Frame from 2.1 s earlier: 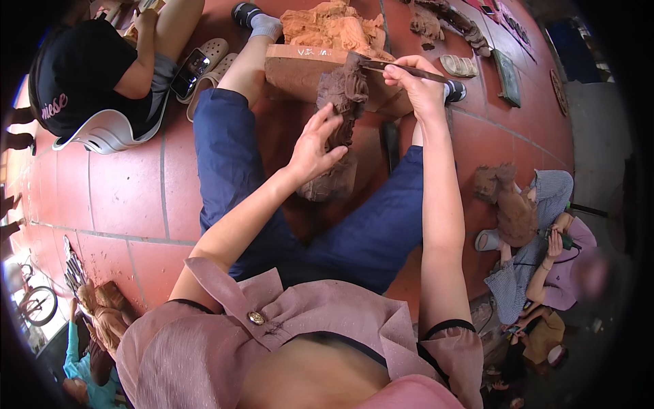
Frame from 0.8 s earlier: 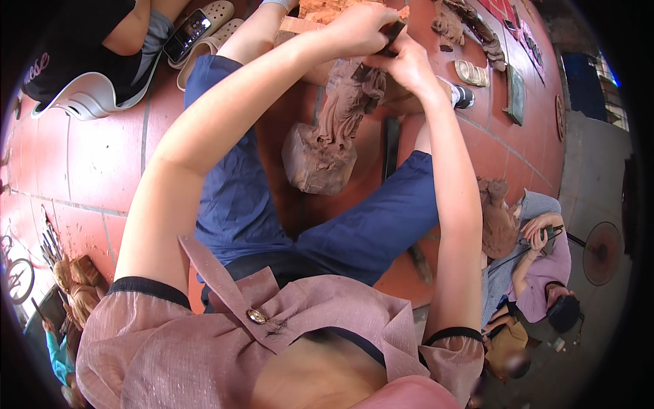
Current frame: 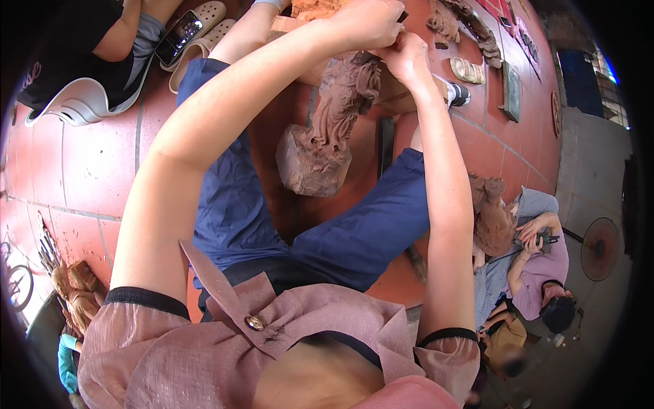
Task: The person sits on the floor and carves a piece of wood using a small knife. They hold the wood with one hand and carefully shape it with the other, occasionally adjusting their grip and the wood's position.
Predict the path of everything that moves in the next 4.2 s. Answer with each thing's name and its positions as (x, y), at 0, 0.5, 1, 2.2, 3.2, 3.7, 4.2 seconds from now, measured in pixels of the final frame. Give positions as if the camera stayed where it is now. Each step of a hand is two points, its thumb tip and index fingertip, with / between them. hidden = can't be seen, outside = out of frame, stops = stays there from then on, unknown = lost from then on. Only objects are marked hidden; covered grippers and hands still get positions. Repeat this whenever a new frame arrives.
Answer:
flat metal carving knife: (392, 33) (388, 37) (390, 41) (380, 25) (435, 155) (441, 247) (405, 225)
left hand: (404, 24)/(390, 24) (401, 23)/(389, 24) (395, 37)/(389, 30) (393, 12)/(379, 14) (320, 132)/(306, 109) (332, 153)/(315, 117) (313, 111)/(306, 109)
right hand: (367, 50)/(376, 42) (363, 52)/(376, 42) (362, 51)/(370, 42) (363, 38)/(377, 36) (433, 152)/(434, 151) (441, 237)/(446, 232) (395, 218)/(402, 206)

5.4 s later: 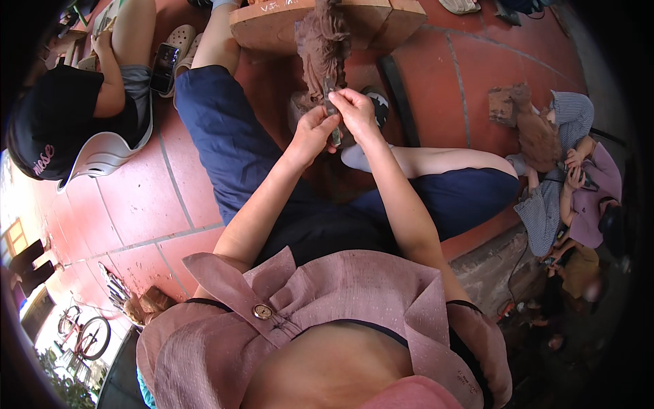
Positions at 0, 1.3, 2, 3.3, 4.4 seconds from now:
flat metal carving knife: (331, 112) hidden hidden (407, 102) (357, 101)
left hand: (337, 114)/(340, 119) (320, 110)/(325, 114) (333, 122)/(338, 129) (331, 159)/(334, 152) (374, 141)/(369, 99)
right hand: (331, 94)/(330, 101) (315, 95)/(317, 97) (340, 111)/(340, 103) (392, 94)/(391, 86) (357, 96)/(354, 92)

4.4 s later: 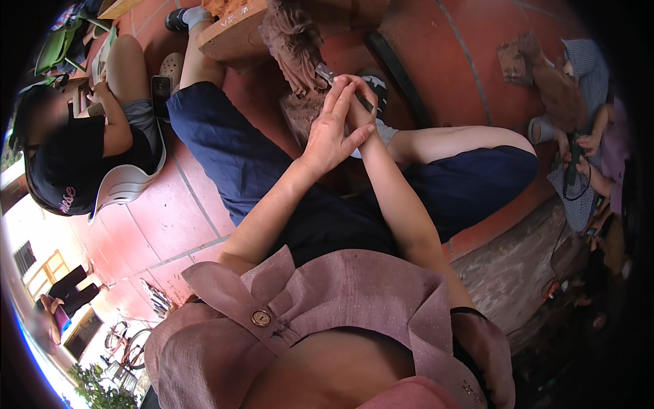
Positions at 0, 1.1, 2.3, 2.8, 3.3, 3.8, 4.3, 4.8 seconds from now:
flat metal carving knife: (342, 89) (344, 86) (349, 94) (340, 93) (339, 95) (374, 108) (398, 109) (351, 108)
left hand: (369, 128)/(353, 84) (367, 132)/(333, 77) (361, 132)/(334, 86) (351, 126)/(322, 83) (348, 122)/(322, 80) (337, 122)/(322, 89) (341, 159)/(344, 146) (339, 153)/(338, 138)
right hand: (342, 83)/(338, 80) (341, 79)/(337, 74) (342, 88)/(338, 82) (332, 88)/(327, 83) (331, 87)/(327, 82) (369, 105)/(364, 97) (396, 102)/(393, 93) (344, 103)/(342, 96)

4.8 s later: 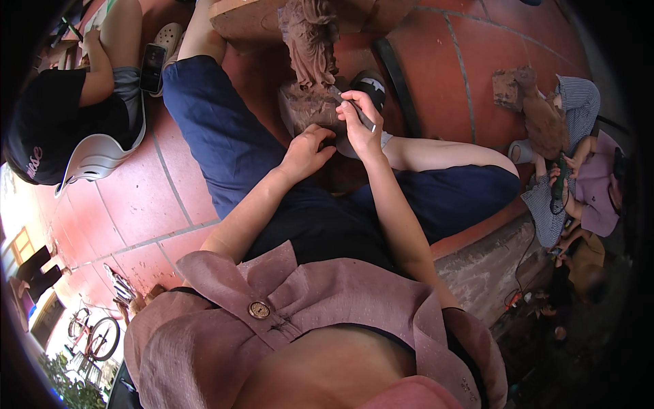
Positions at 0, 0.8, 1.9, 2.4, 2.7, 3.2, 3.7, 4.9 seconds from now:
flat metal carving knife: (353, 108) (369, 102) (356, 100) (354, 115) (353, 121) (327, 113) (324, 118) (322, 111)
left hand: (331, 150)/(332, 136) (332, 151)/(332, 138) (335, 148)/(337, 136) (341, 153)/(352, 115) (345, 159)/(365, 130) (327, 139)/(326, 129) (325, 160)/(326, 125) (321, 147)/(322, 118)
right hand: (346, 102)/(345, 95) (361, 95)/(356, 93) (352, 95)/(348, 93) (343, 108)/(340, 104) (342, 114)/(346, 102) (323, 115)/(320, 103) (313, 114)/(320, 108) (313, 109)/(320, 105)

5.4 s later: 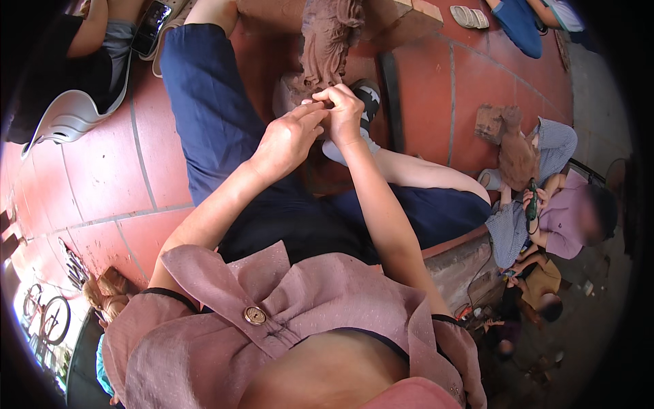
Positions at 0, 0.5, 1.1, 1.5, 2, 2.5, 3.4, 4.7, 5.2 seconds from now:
flat metal carving knife: (325, 105) (326, 135) (311, 124) (311, 115) (310, 118) (315, 115) (346, 135) (370, 94) (345, 86)
left hand: (315, 134)/(326, 115) (326, 152)/(329, 130) (311, 133)/(311, 120) (310, 127)/(311, 115) (314, 126)/(315, 113) (314, 126)/(312, 110) (338, 162)/(341, 126) (311, 153)/(316, 139) (313, 149)/(316, 136)
right hand: (311, 104)/(319, 101) (327, 120)/(329, 114) (317, 109)/(322, 107) (311, 104)/(318, 100) (310, 105)/(318, 101) (310, 117)/(313, 103) (343, 132)/(349, 123) (354, 89)/(355, 90) (332, 86)/(334, 85)

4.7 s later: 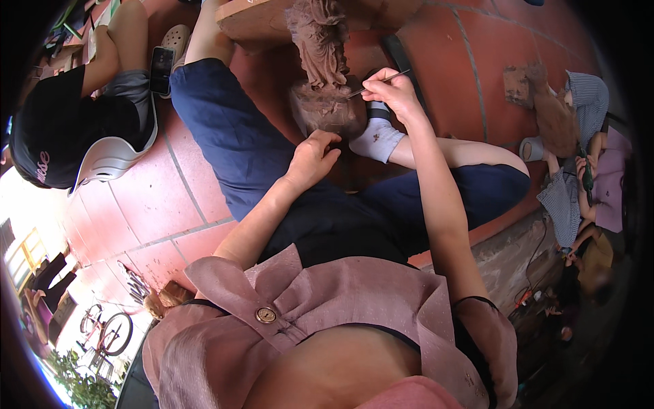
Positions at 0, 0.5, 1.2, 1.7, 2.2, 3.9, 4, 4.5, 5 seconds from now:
flat metal carving knife: (380, 83) (351, 81) (427, 130) (336, 160) (322, 144) (370, 76) (377, 68) (369, 67) (367, 77)
left hand: (336, 152)/(338, 138) (338, 149)/(339, 135) (339, 161)/(340, 147) (298, 174)/(307, 160) (304, 171)/(306, 170) (329, 59)/(309, 52) (327, 58)/(308, 52) unknown
right hand: (362, 81)/(364, 82) (339, 84)/(341, 83) (422, 128)/(415, 104) (325, 165)/(318, 159) (311, 173)/(302, 161) (363, 87)/(366, 83) (370, 82)/(372, 79) (360, 75)/(362, 71) (362, 81)/(364, 76)

